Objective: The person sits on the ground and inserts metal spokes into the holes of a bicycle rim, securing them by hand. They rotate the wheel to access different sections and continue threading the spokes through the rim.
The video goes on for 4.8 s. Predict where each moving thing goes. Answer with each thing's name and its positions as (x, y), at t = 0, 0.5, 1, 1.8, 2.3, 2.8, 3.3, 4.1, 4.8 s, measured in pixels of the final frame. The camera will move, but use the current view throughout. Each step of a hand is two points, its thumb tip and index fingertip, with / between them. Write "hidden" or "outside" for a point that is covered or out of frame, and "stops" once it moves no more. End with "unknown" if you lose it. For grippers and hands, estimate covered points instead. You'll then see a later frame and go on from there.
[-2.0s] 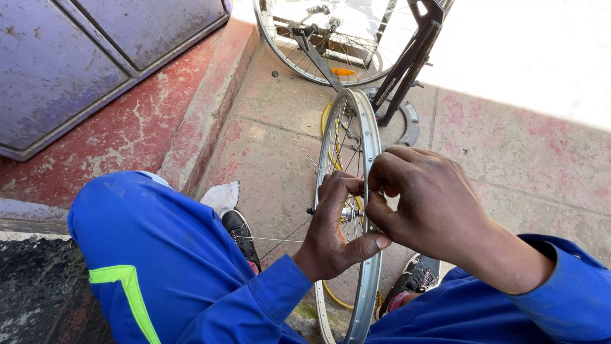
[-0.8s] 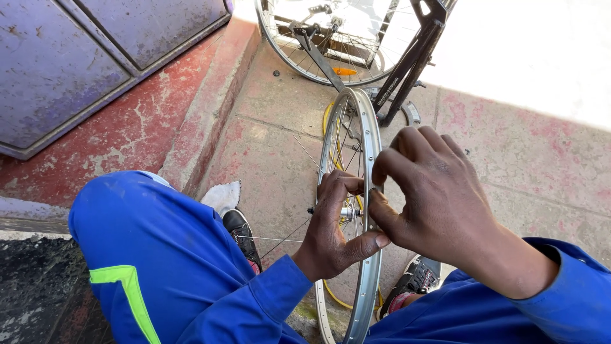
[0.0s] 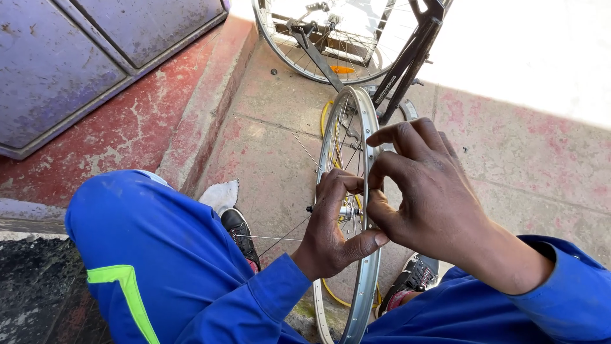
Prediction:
silver bicycle wheel rim with spokes and hub: (348, 212) (348, 213) (346, 214) (343, 214) (346, 214) (350, 215) (350, 213) (349, 213) (338, 203)
left hand: (383, 235)/(371, 191) (382, 234)/(368, 190) (370, 218)/(368, 208) (362, 205)/(366, 200) (345, 183)/(349, 197) (355, 180)/(336, 209) (353, 181)/(335, 169) (355, 182)/(354, 192) (337, 164)/(340, 151)
right hand: (376, 202)/(385, 200) (371, 194)/(385, 194) (394, 186)/(400, 186) (386, 220)/(389, 218) (371, 178)/(372, 202) (372, 188)/(379, 204) (376, 186)/(383, 203) (364, 211)/(381, 232) (365, 217)/(376, 236)

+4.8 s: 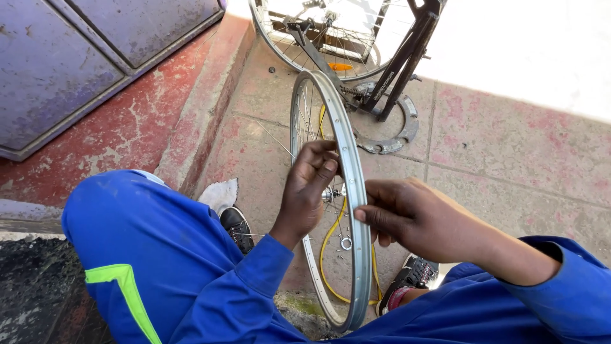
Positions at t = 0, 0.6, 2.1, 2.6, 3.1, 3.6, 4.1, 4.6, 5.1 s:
silver bicycle wheel rim with spokes and hub: (334, 199) (333, 188) (331, 184) (329, 190) (344, 207) (343, 206) (338, 195) (338, 195) (340, 204)
left hand: (333, 160)/(336, 147) (343, 171)/(354, 189) (374, 235)/(372, 185) (358, 239)/(366, 181) (371, 213)/(352, 137) (369, 219)/(345, 136) (353, 225)/(341, 141) (355, 225)/(342, 142) (337, 218)/(344, 199)
right hand: (361, 212)/(372, 231) (365, 224)/(380, 227) (367, 217)/(372, 216) (368, 225)/(377, 228) (359, 207)/(364, 215) (363, 205)/(371, 215) (345, 199)/(347, 208) (335, 212)/(346, 220) (360, 216)/(351, 216)

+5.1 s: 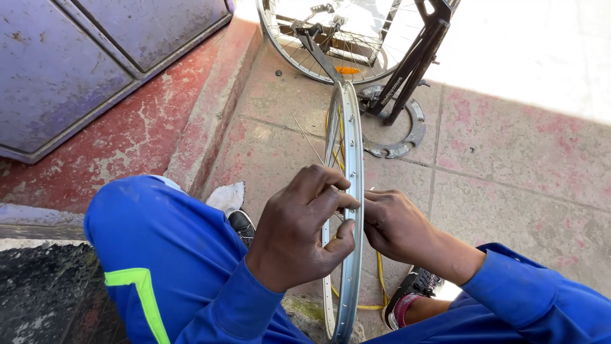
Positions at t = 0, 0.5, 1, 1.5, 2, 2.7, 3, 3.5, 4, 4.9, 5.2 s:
left hand: (343, 224)/(351, 206) (350, 232)/(345, 209) (350, 223)/(347, 200) (350, 207)/(347, 199) (348, 215)/(352, 199) (350, 210)/(348, 195) (350, 209)/(344, 197) (350, 217)/(351, 202) (344, 228)/(350, 209) stops

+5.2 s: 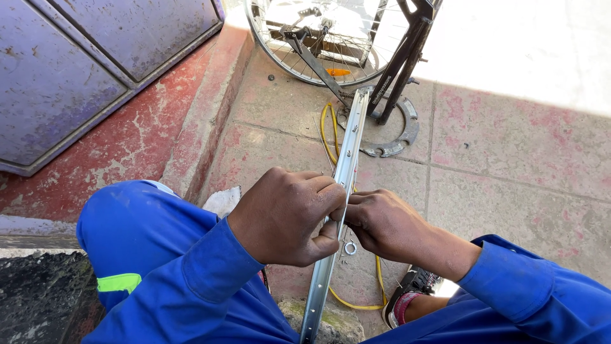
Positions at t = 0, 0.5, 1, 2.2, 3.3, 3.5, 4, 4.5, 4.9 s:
left hand: (329, 225)/(329, 213) (332, 225)/(325, 212) (327, 227)/(330, 215) (325, 230)/(327, 212) (325, 221)/(324, 211) (325, 226)/(324, 212) (324, 220)/(321, 211) (324, 225)/(322, 208) (325, 228)/(351, 176)

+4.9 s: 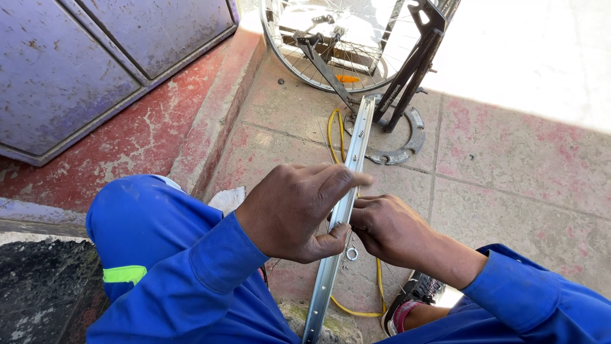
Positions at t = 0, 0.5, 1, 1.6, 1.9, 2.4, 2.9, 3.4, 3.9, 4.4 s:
left hand: (338, 228)/(367, 178) (361, 273)/(398, 205) (365, 271)/(402, 192) (344, 226)/(381, 187) (337, 221)/(335, 213) (337, 224)/(335, 210) (334, 223)/(333, 211) (338, 225)/(331, 210) (333, 230)/(340, 210) (333, 218)/(337, 205)
right hand: (358, 232)/(357, 237) (358, 233)/(358, 236) (355, 231)/(357, 230) (352, 227)/(354, 234) (352, 228)/(350, 232) (354, 229)/(345, 230) (354, 229)/(343, 229) (354, 228)/(345, 231) stops

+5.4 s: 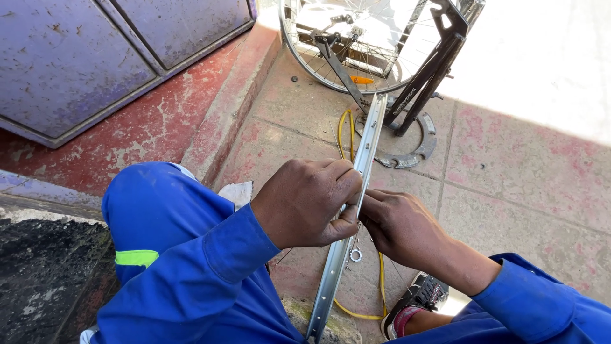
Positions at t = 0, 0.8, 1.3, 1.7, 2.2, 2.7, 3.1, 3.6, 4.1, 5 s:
silver bicycle wheel rim with spokes and hub: (348, 216) (354, 215) (355, 214) (360, 213) (342, 210) (335, 208) (337, 210) stops
left hand: (353, 202)/(341, 202) (353, 205)/(342, 206) (353, 209)/(354, 199) (361, 195)/(360, 188) (350, 180)/(349, 166) (329, 184)/(349, 162) (347, 250)/(344, 200) (361, 271)/(359, 200) (370, 267)/(359, 203) (357, 260)/(373, 207)
right hand: (363, 217)/(366, 220) (368, 215)/(369, 222) (369, 209)/(369, 219) (368, 203)/(371, 216) (351, 200)/(358, 217) (350, 202)/(355, 202) (359, 210)/(366, 210) (356, 215)/(377, 211) (355, 245)/(371, 227) (380, 229)/(384, 223)

